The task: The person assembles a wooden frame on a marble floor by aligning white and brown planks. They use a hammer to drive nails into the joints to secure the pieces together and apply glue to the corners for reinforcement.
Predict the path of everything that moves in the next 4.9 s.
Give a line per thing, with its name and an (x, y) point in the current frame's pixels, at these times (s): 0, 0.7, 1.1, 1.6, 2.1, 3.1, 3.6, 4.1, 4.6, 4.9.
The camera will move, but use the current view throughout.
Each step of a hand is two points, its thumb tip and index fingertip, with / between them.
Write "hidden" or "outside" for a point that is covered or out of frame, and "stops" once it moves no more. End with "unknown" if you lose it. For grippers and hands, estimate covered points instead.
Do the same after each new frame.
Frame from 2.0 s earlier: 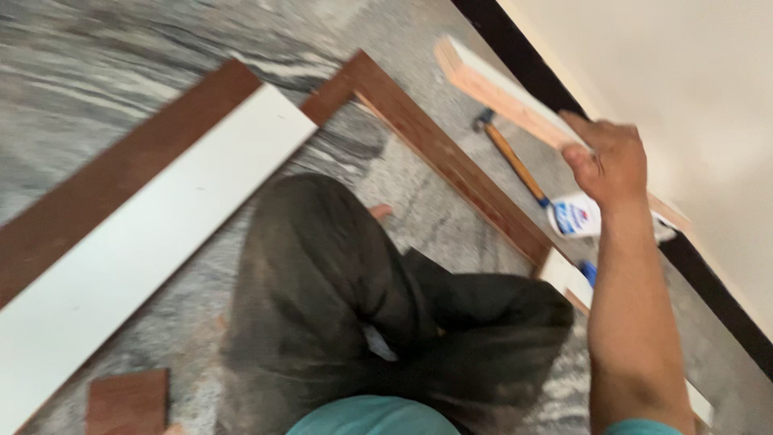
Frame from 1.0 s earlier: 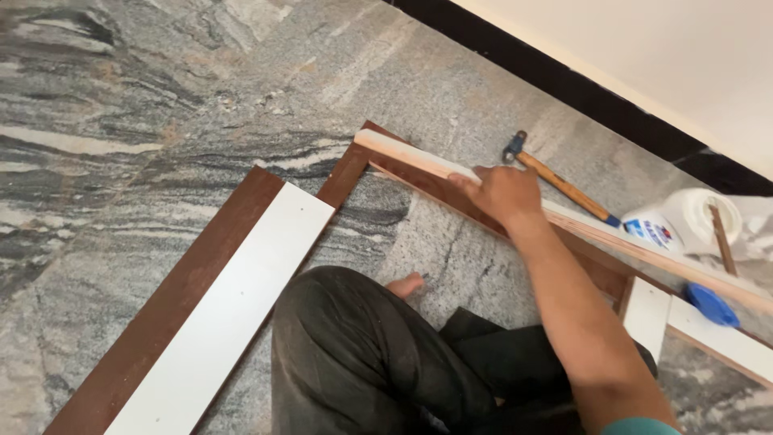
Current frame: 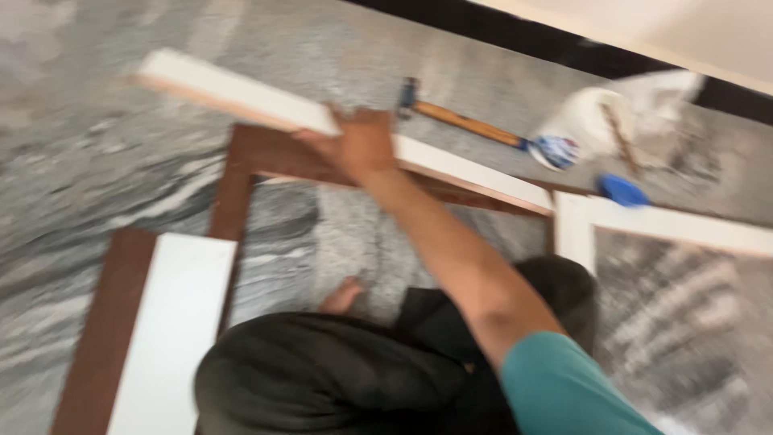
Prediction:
long white plank: (368, 139) (298, 47) (360, 137) (362, 147) (371, 160) (394, 188) (403, 173) (402, 163) (457, 150) (457, 150)
left hand: (348, 292)/(320, 273) (365, 349)/(354, 329) (374, 346)/(371, 330) (363, 346)/(364, 330) (362, 344)/(358, 326) (363, 340)/(361, 324) (298, 340)/(285, 333) unknown
right hand: (295, 140)/(328, 103) (336, 74)/(353, 78) (319, 155)/(345, 118) (336, 167)/(360, 127) (334, 181)/(355, 136) (324, 204)/(345, 167) (465, 217)/(471, 168) (518, 206)/(505, 185) (575, 256)/(596, 242) (642, 338)/(638, 337)

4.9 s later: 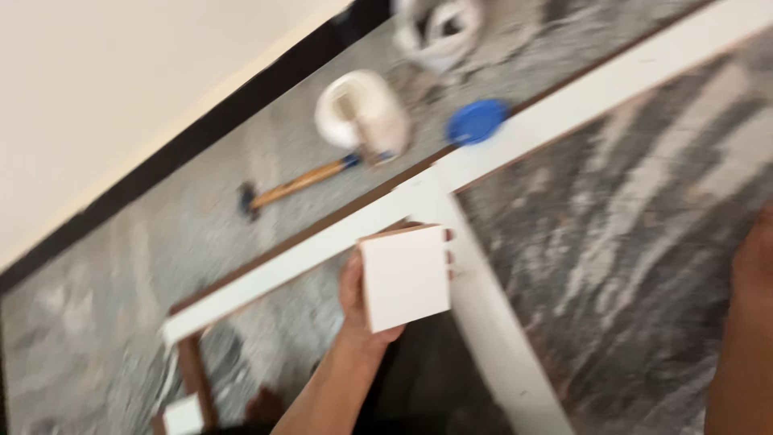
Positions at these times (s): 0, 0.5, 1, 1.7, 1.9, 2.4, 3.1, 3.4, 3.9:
small square plywood block: (406, 277) (551, 104) (610, 13) (619, 16) (613, 12) (619, 17) (625, 34) (634, 27) (642, 10)
left hand: (350, 255)/(414, 223) (549, 86)/(559, 80) outside/(589, 9) (608, 15)/(590, 24) (599, 20)/(587, 22) (607, 24)/(590, 28) (631, 28)/(582, 39) (682, 50)/(593, 38) (646, 36)/outside
right hand: (727, 199)/(724, 200) (615, 167)/(630, 181) (603, 171)/(624, 188) (594, 176)/(613, 196) (594, 175)/(611, 194) (589, 179)/(601, 199) (593, 178)/(609, 196) stops

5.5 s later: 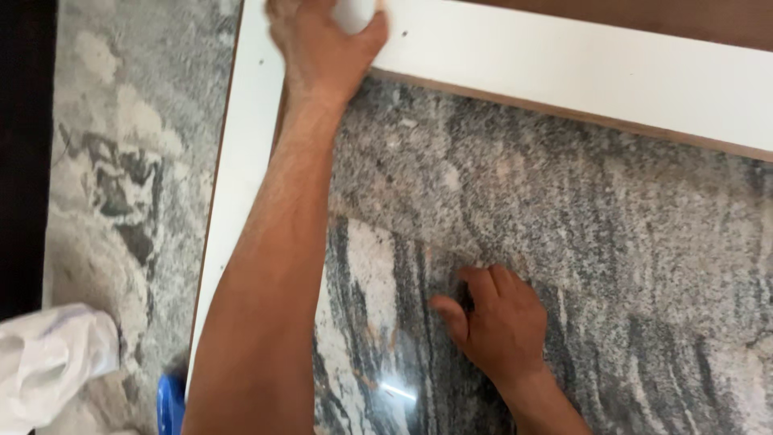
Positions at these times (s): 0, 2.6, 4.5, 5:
small square plywood block: (355, 12) (345, 55) hidden hidden
left hand: (376, 13)/outside (369, 121)/(325, 43) unknown
right hand: (432, 291)/(463, 275) (479, 318)/(495, 272) (500, 311)/(507, 260) (495, 316)/(502, 263)

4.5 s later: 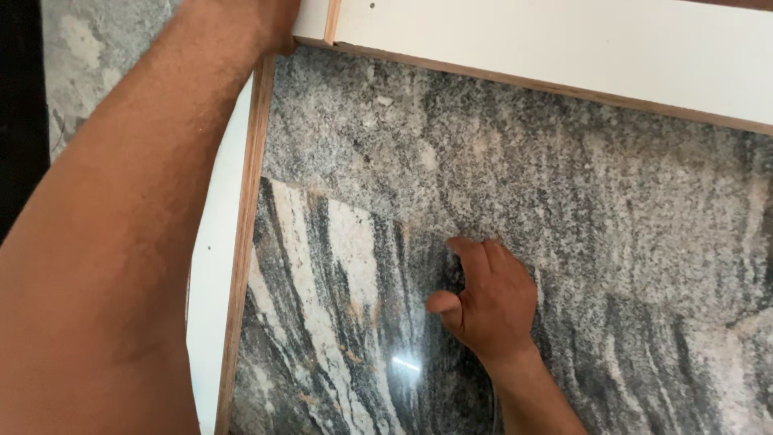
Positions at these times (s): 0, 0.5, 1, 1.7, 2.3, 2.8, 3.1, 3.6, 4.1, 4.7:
long white plank: hidden hidden hidden outside outside outside outside (205, 432) outside outside
right hand: (430, 295)/(454, 246) (424, 299)/(449, 248) (434, 298)/(466, 248) (428, 195)/(443, 186) (483, 338)/(514, 341) outside/(284, 421) (235, 412)/(193, 388) (229, 403)/(200, 378) (212, 402)/(193, 380) (181, 392)/(169, 374)

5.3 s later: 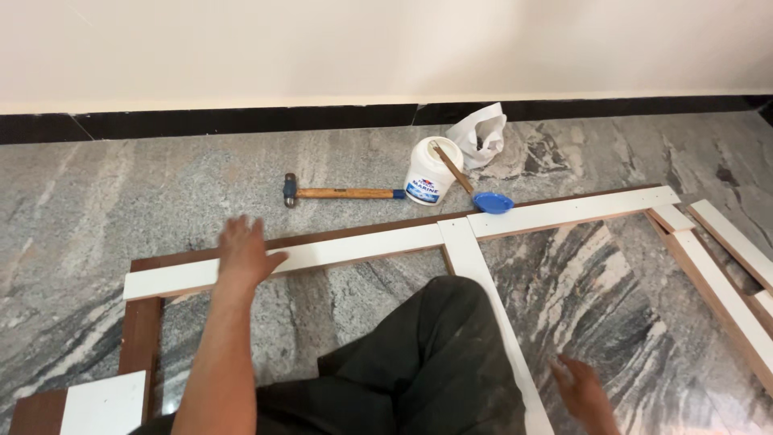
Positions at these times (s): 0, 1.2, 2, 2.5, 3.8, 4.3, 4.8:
long white plank: (290, 259) (289, 258) (281, 265) (284, 268) (279, 273) (276, 276) (297, 273)
blue jar lid: (492, 202) (464, 147) (411, 133) (318, 122) (316, 114) stops
white glue jar: (432, 170) (432, 170) (407, 163) (322, 155) (318, 144) stops
wooden glue spreader stick: (454, 170) (454, 170) (446, 163) (358, 139) (357, 127) stops
white plastic bag: (479, 135) (479, 135) (479, 135) (479, 135) (395, 135) (402, 155) (415, 158)
left hand: (285, 256)/(257, 218) (356, 241)/(340, 213) (357, 240)/(339, 214) (359, 238)/(341, 211) (360, 240)/(342, 214) (360, 245)/(341, 216) (364, 249)/(349, 225)
right hand: (548, 362)/(556, 347) (484, 110)/(475, 110) (411, 121)/(415, 133) (321, 101)/(332, 113) (394, 160)/(393, 155) (406, 159)/(410, 159) (420, 170)/(422, 170)

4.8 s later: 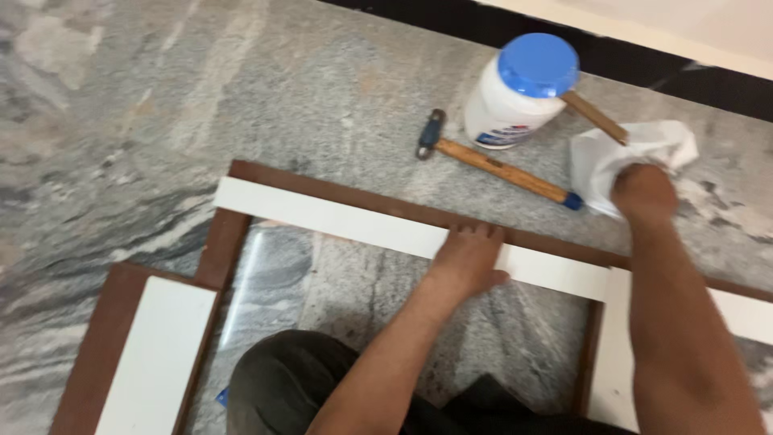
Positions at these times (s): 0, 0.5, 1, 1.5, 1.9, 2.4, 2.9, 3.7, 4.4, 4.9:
long white plank: (405, 236) (404, 234) (382, 230) stops
hammer with wooden handle: (498, 168) (498, 168) (498, 168) (507, 170) outside outside outside (711, 342) (684, 329) (700, 334)
small metal nail: hidden hidden (487, 195) (495, 198) (551, 244) (602, 275) (604, 278) (596, 275) (591, 268) (586, 262)
left hand: (502, 280)/(497, 236) (550, 263)/(567, 224) (486, 199)/(488, 191) (497, 198)/(499, 191) (556, 248)/(554, 239) (608, 277)/(603, 271) (607, 282)/(604, 277) (598, 277)/(594, 273) (588, 274)/(588, 271) (580, 274)/(579, 271)
right hand: (626, 181)/(626, 178) (573, 255)/(575, 251) (516, 203)/(540, 170) (522, 187)/(531, 179) (767, 396)/outside outside outside (706, 380)/(731, 352) (688, 368)/(703, 337) (695, 372)/(709, 344)

